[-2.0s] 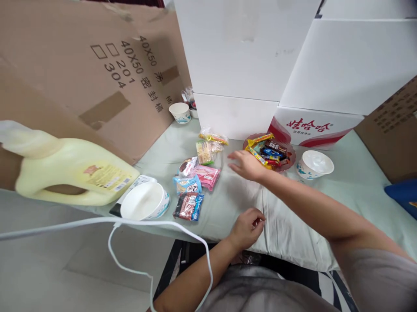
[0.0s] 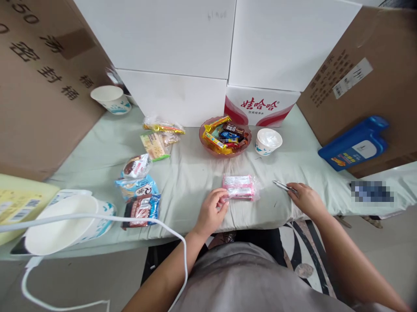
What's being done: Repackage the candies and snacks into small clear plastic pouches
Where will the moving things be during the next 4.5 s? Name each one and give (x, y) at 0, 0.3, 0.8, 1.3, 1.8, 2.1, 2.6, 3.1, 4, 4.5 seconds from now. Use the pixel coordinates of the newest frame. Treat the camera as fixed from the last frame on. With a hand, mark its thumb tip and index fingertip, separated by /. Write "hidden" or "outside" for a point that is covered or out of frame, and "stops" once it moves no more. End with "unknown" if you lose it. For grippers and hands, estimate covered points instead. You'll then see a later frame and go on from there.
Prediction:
pink snack packets: (238, 187) (235, 187) (233, 182) (234, 185) (231, 177) (256, 163) (230, 148) (236, 145) stops
clear plastic wrap: (241, 187) (238, 186) (220, 183) (232, 193) (228, 194) (238, 186) (237, 188) (234, 186) (238, 198) (238, 193)
left hand: (226, 202)/(228, 195) (225, 198)/(226, 196) (194, 194)/(191, 195) (225, 198)/(225, 193) (222, 201)/(221, 187) (223, 201)/(222, 189) (222, 201)/(221, 189) (221, 200)/(221, 189) (207, 203)/(207, 201) (209, 186)/(209, 180)
right hand: (289, 190)/(285, 187) (271, 197)/(266, 193) (246, 190)/(244, 178) (247, 212)/(241, 211) (234, 188)/(231, 169) (261, 168)/(258, 157) (241, 149)/(231, 142) (235, 201)/(229, 185) (270, 197)/(268, 198) (266, 182)/(266, 183)

